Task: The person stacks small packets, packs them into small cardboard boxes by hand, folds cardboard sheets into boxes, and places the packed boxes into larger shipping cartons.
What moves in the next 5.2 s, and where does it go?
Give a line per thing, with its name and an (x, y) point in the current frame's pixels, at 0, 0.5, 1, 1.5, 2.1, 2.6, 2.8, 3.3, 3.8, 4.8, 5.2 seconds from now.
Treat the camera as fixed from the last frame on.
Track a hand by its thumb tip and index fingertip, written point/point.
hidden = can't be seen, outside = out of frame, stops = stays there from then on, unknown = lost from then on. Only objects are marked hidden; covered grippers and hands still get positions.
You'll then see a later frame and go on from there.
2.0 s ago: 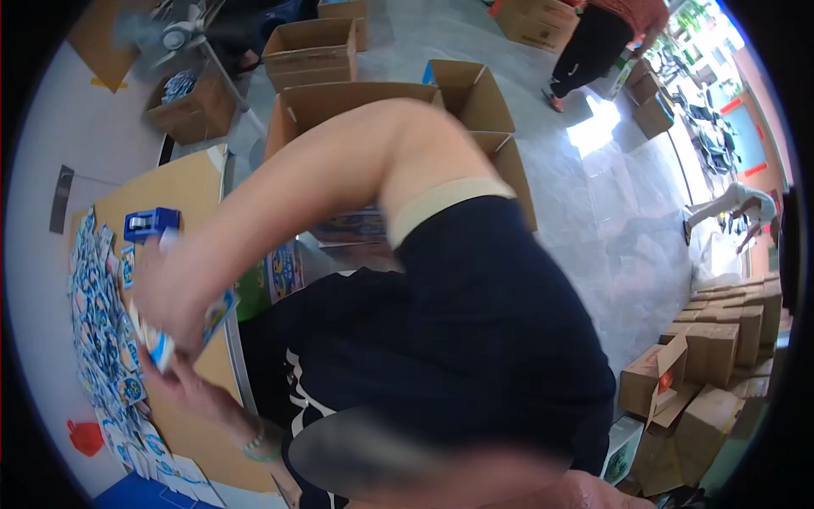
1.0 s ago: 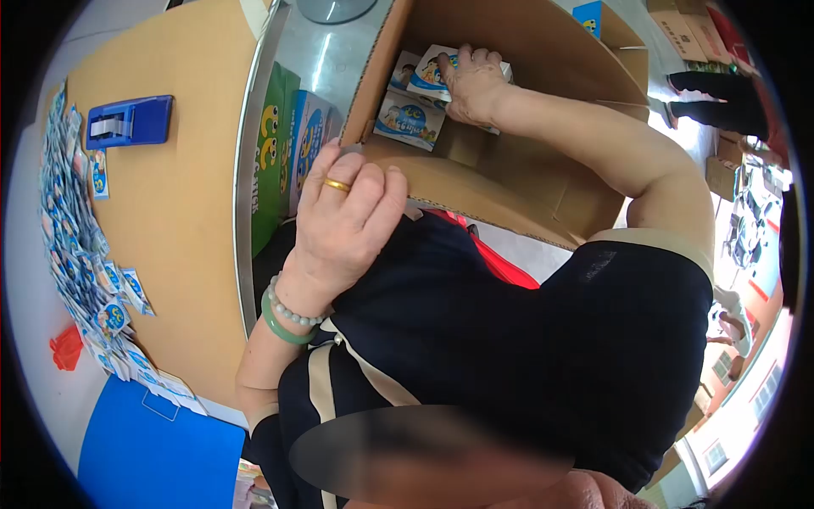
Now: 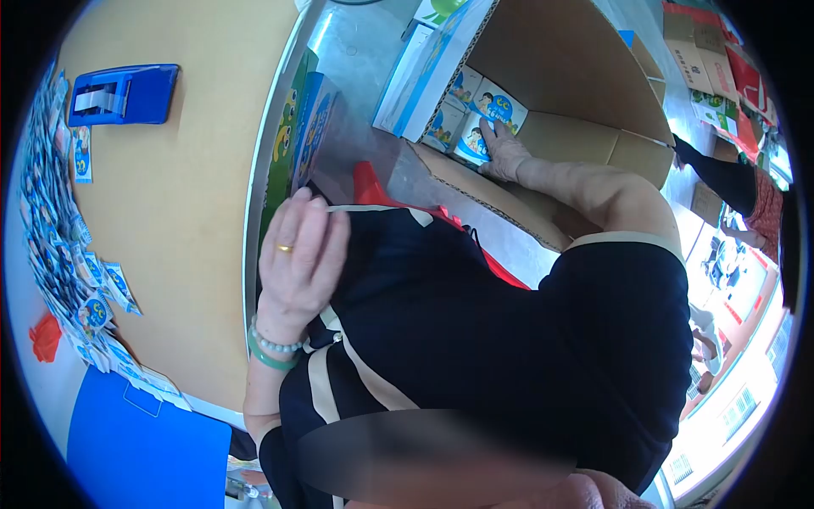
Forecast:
foldable blue and white box sheet: (150, 380) (150, 380) (150, 380) (150, 380) (151, 396) (154, 374) (171, 383) (201, 401) (205, 427) (84, 302) (128, 396)
stack of flat printed box sheets: (150, 383) (150, 383) (150, 383) (150, 383) (150, 383) (148, 390) (165, 406) (190, 432) (206, 471) (144, 393) (144, 409)
left hand: (335, 228)/(342, 215) (301, 252)/(299, 237) (305, 259)/(305, 241) (237, 362)/(226, 363) (189, 401)/(180, 406) (167, 369)/(157, 380) (198, 384)/(181, 392) (236, 417)/(228, 420) (266, 463)/(259, 468) (154, 371)/(145, 361) (150, 390)/(140, 380)
right hand: (482, 168)/(481, 121) (485, 165)/(484, 140) (472, 164)/(466, 151) (458, 144)/(474, 114) (151, 332)/(139, 334) (149, 331)/(141, 340) (159, 346)/(148, 359) (214, 382)/(182, 386) (167, 405)/(154, 409) (150, 322)/(137, 293) (194, 406)/(174, 385)

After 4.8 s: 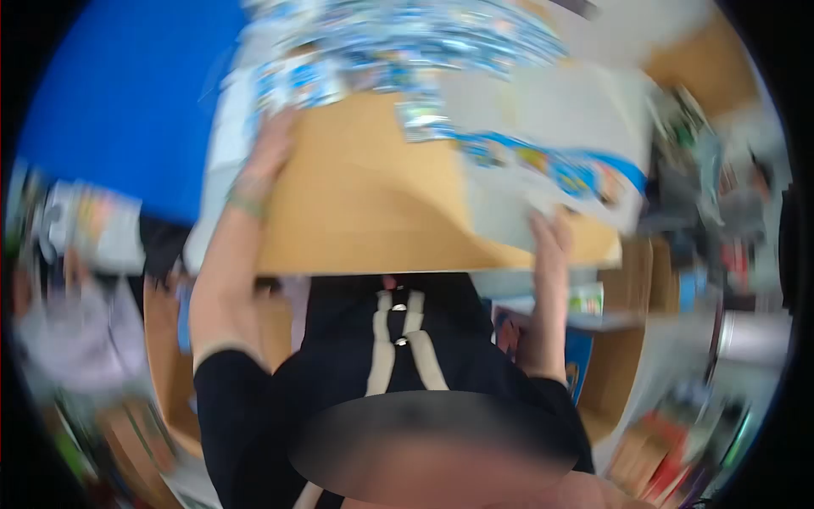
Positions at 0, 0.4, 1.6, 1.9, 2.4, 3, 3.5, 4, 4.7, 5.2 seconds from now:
foldable blue and white box sheet: (547, 159) (494, 165) hidden hidden (442, 206) (442, 206) (442, 206) (442, 206) (440, 180) (435, 182)
stack of flat printed box sheets: (273, 95) (296, 97) (270, 112) stops
left hand: (295, 120)/(301, 108) (325, 123)/(331, 109) (299, 473)/(288, 354) (282, 348)/(271, 187) (268, 310)/(254, 193) (284, 288)/(277, 206) (330, 272)/(336, 217) (284, 220)/(288, 173) (452, 215)/(441, 181) (393, 195)/(399, 178)
right hand: (527, 216)/(528, 201) (510, 255)/(506, 232) (497, 212)/(504, 191) (474, 432)/(434, 423) (504, 505)/outside outside unknown

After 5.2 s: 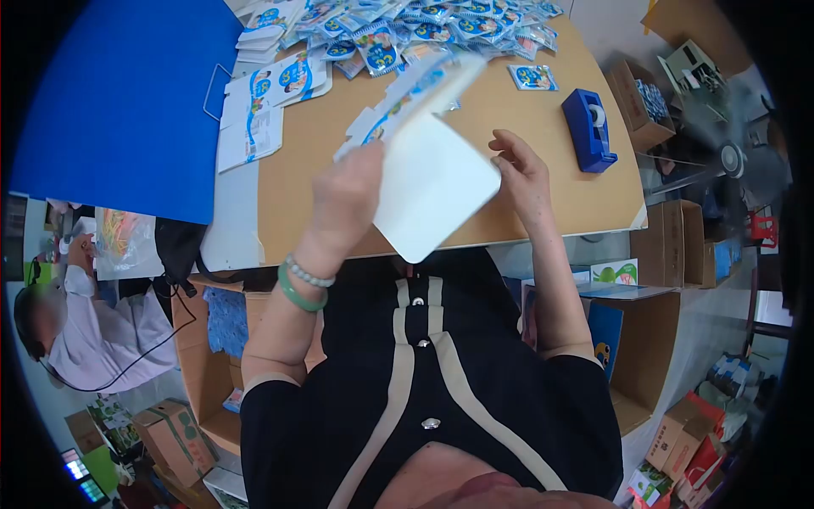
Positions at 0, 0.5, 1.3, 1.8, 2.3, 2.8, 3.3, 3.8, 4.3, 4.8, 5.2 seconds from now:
foldable blue and white box sheet: (417, 153) (353, 110) (401, 129) (428, 142) (395, 106) (366, 173) (395, 188) (359, 161) (343, 186) (337, 165) (342, 156)
left hand: (376, 173)/(379, 154) (285, 135)/(285, 102) (334, 164)/(348, 143) (375, 197)/(379, 176) (426, 176)/(416, 142) (355, 188)/(344, 170) (347, 224)/(341, 228) (322, 201)/(310, 205) (331, 224)/(322, 215) (356, 203)/(349, 175) (361, 193)/(356, 170)
right hand: (495, 159)/(496, 137) (527, 118)/(508, 97) (513, 153)/(512, 126) (491, 179)/(489, 154) (439, 205)/(449, 187) (442, 238)/(439, 200) (471, 139)/(463, 120) (427, 174)/(410, 147) (403, 212)/(399, 196) (388, 196)/(391, 171) (411, 186)/(393, 164)

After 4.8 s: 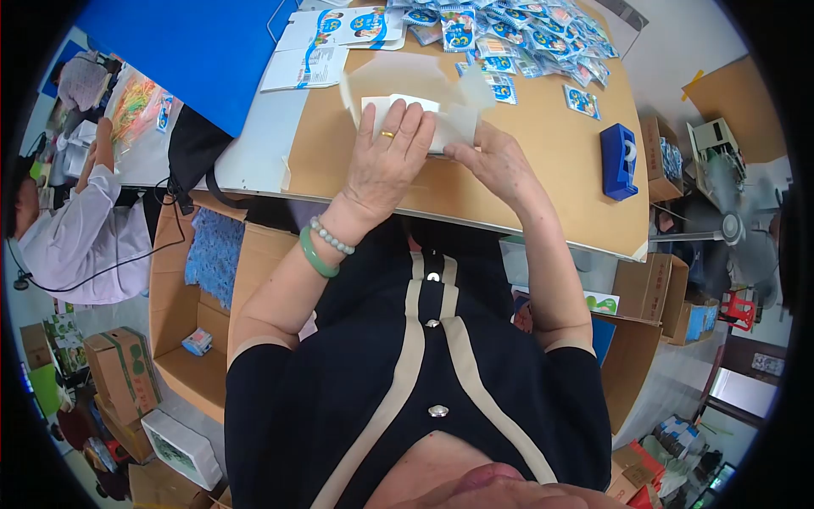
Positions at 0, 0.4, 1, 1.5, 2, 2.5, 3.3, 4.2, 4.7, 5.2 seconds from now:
foldable blue and white box sheet: (417, 108) (425, 104) (425, 109) (473, 113) (443, 143) (448, 148) (446, 158) (437, 183) (431, 196) (427, 206)
left hand: (419, 151)/(428, 120) (424, 144)/(430, 120) (432, 149)/(435, 133) (447, 161)/(454, 152) (395, 149)/(392, 120) (421, 111)/(425, 98) (420, 112)/(414, 102) (431, 130)/(436, 132) (431, 140)/(432, 142) (428, 145)/(430, 151)
right hand: (451, 154)/(456, 135) (472, 153)/(466, 127) (469, 159)/(468, 144) (530, 147)/(540, 108) (481, 142)/(477, 116) (486, 146)/(481, 113) (471, 145)/(464, 112) (468, 164)/(458, 146) (459, 183)/(457, 159) (457, 195)/(449, 176)

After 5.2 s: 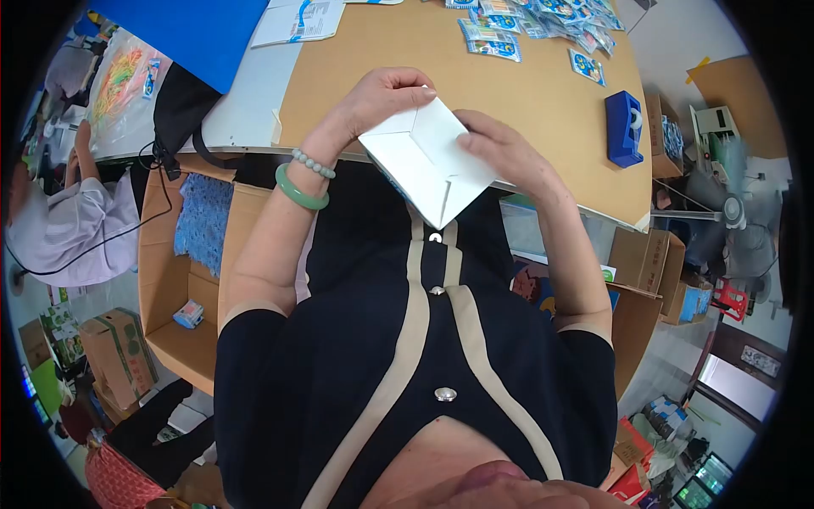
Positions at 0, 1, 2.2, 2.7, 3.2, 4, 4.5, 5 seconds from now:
foldable blue and white box sheet: (427, 158) (430, 123) (392, 77) (270, 63) stops
small stack of blue packets: (491, 41) (491, 41) (491, 41) (481, 29) (444, 66) (453, 85) (451, 86) (442, 95)
left hand: (430, 92)/(432, 99) (364, 136)/(345, 108) (330, 69)/(338, 70) (216, 88)/(226, 83) (405, 118)/(399, 100) (435, 86)/(438, 76) (427, 76)/(415, 73) (418, 93)/(406, 78)
right hand: (461, 144)/(452, 125) (494, 119)/(474, 112) (430, 92)/(418, 82) (475, 43)/(489, 17) (450, 51)/(461, 27) (474, 94)/(472, 75) (477, 90)/(482, 85) (461, 126)/(463, 109)

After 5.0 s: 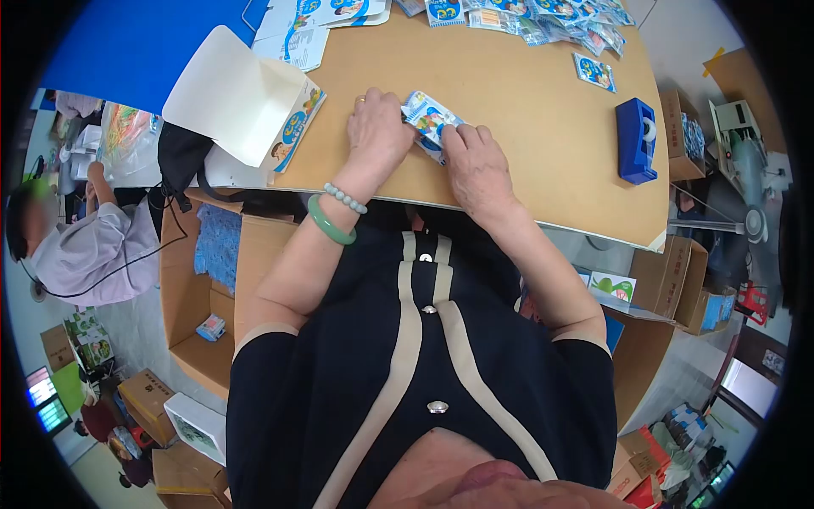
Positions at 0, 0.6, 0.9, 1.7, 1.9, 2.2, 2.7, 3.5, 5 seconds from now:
small stack of blue packets: (430, 123) (434, 114) (429, 112) (383, 113) (385, 114) (390, 113) (403, 116) (415, 121) (401, 109)
small blue and white packet: (491, 20) (491, 20) (491, 20) (491, 20) (484, 17) (468, 71) (448, 91) (412, 107) (406, 108)
small blue and white packet: hidden hidden hidden outside outside (489, 41) (496, 79) (488, 76) (406, 105)
small blue and white packet: (445, 11) (445, 11) (445, 11) (445, 11) (445, 11) (445, 11) (445, 11) (445, 11) (410, 103)
left hand: (405, 123)/(393, 108) (421, 89)/(432, 93) (414, 81)/(424, 84) (385, 98)/(375, 79) (382, 102)/(370, 81) (387, 101)/(371, 81) (404, 100)/(386, 80) (410, 104)/(392, 81) (397, 80)/(388, 67)
right hand: (450, 156)/(450, 140) (437, 148)/(448, 123) (446, 135)/(456, 113) (428, 107)/(422, 72) (478, 24)/(485, 6) (470, 85)/(478, 62) (460, 94)/(460, 97) (494, 90)/(500, 83) (414, 135)/(424, 96)

